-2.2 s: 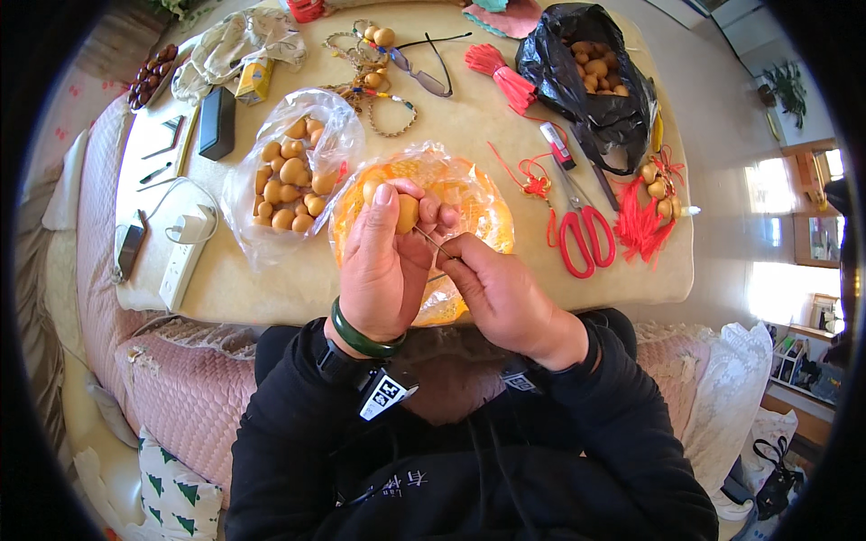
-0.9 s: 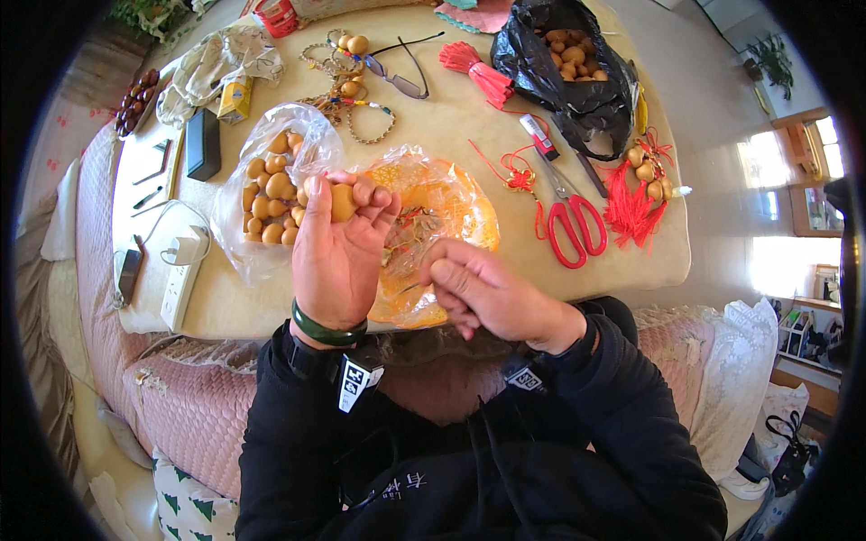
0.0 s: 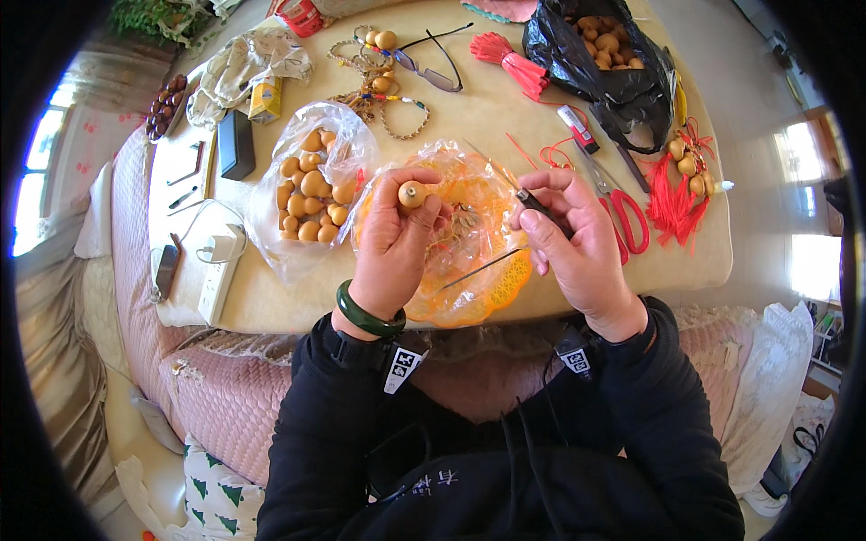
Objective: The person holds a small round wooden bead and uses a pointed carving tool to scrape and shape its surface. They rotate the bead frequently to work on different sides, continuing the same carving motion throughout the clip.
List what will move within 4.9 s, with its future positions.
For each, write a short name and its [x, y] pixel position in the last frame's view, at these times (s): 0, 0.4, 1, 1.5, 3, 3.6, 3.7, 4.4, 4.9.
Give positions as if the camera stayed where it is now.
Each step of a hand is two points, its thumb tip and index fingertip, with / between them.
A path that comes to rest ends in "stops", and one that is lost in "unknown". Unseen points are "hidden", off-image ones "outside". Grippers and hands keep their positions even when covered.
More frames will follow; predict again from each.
black-handled awl: [528, 200] [514, 238] [513, 242] [514, 237] [514, 233] [516, 234] [515, 236] [514, 242] [500, 251]
left hand: [432, 200]/[435, 180] [417, 203]/[429, 185] [415, 214]/[435, 183] [414, 190]/[416, 160] [388, 180]/[398, 154] [394, 184]/[402, 157] [400, 186]/[408, 160] [415, 195]/[419, 167] [409, 179]/[411, 183]
right hand: [524, 217]/[518, 190] [511, 249]/[498, 227] [509, 251]/[498, 230] [507, 248]/[498, 226] [509, 245]/[498, 225] [510, 245]/[500, 224] [510, 246]/[500, 225] [504, 252]/[494, 230] [492, 258]/[481, 237]

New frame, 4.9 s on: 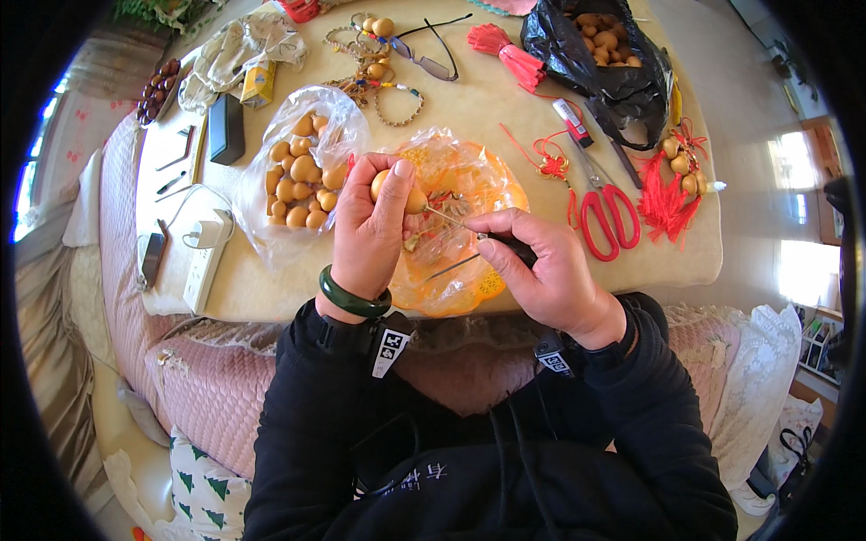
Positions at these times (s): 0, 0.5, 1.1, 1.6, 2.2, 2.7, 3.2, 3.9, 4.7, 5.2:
small tan gourd bead: [396, 193] [389, 201] [391, 204] [417, 217] [390, 207] [373, 191] [380, 195] [381, 196] [381, 198] [392, 206]
black-handled awl: [492, 239] [483, 247] [482, 257] [481, 261] [487, 247] [491, 244] [494, 248] stops
left hand: [402, 164]/[403, 169] [398, 167]/[395, 179] [403, 174]/[397, 181] [431, 188]/[420, 194] [394, 173]/[393, 179] [373, 160]/[377, 169] [386, 164]/[386, 175] unknown
right hand: [484, 246]/[474, 225] [481, 250]/[463, 243] [471, 257]/[462, 239] [467, 261]/[460, 241] [485, 256]/[467, 247] [485, 252]/[471, 231] [486, 255]/[471, 237] unknown

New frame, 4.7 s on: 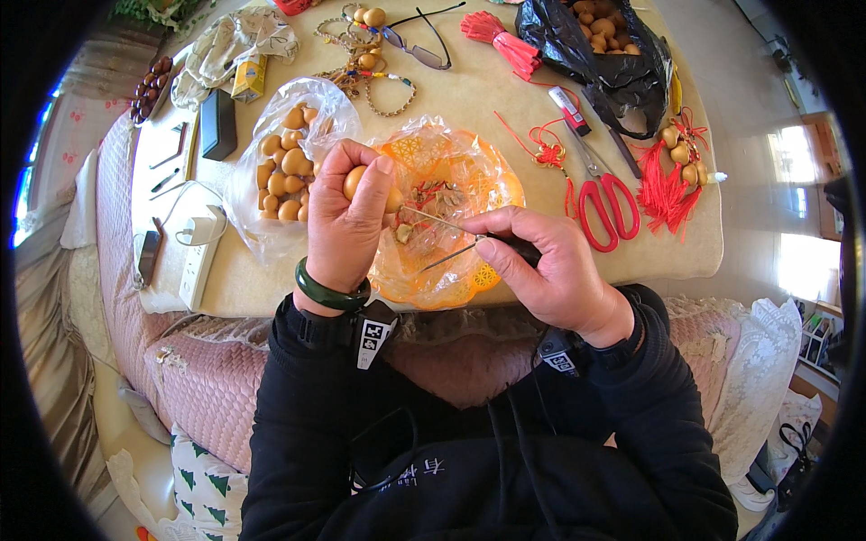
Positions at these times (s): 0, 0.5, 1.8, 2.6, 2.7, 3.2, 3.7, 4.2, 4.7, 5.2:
small tan gourd bead: [371, 189] [382, 197] [380, 186] [376, 186] [378, 186] [378, 186] [379, 187] [398, 197] [380, 192] [396, 203]
black-handled awl: [491, 239] [488, 243] [477, 239] [469, 239] [466, 239] [464, 239] [463, 239] [462, 235] [462, 240] [466, 241]
left hand: [384, 162]/[382, 171] [397, 166]/[391, 174] [384, 164]/[387, 159] [376, 163]/[377, 156] [381, 164]/[381, 157] [378, 165]/[384, 153] [379, 169]/[386, 154] [403, 180]/[405, 167] [378, 175]/[386, 162] [410, 189]/[408, 173]
right hand: [483, 248]/[469, 229] [480, 251]/[465, 234] [466, 245]/[452, 225] [458, 246]/[445, 215] [456, 249]/[444, 218] [457, 242]/[443, 214] [455, 238]/[440, 204] [449, 244]/[441, 221] [450, 252]/[437, 223] [452, 254]/[444, 232]

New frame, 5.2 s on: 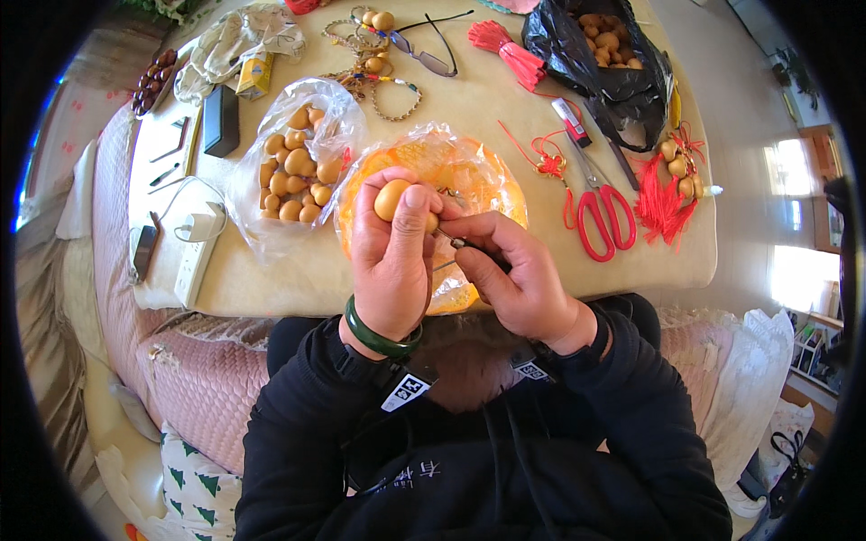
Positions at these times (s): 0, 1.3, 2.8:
small tan gourd bead: [403, 207] [368, 193] [363, 193]
black-handled awl: [470, 248] [485, 250] [487, 255]
left hand: [418, 194]/[415, 178] [383, 180]/[381, 164] [377, 176]/[379, 160]
right hand: [456, 259]/[448, 237] [475, 262]/[469, 239] [475, 263]/[462, 239]

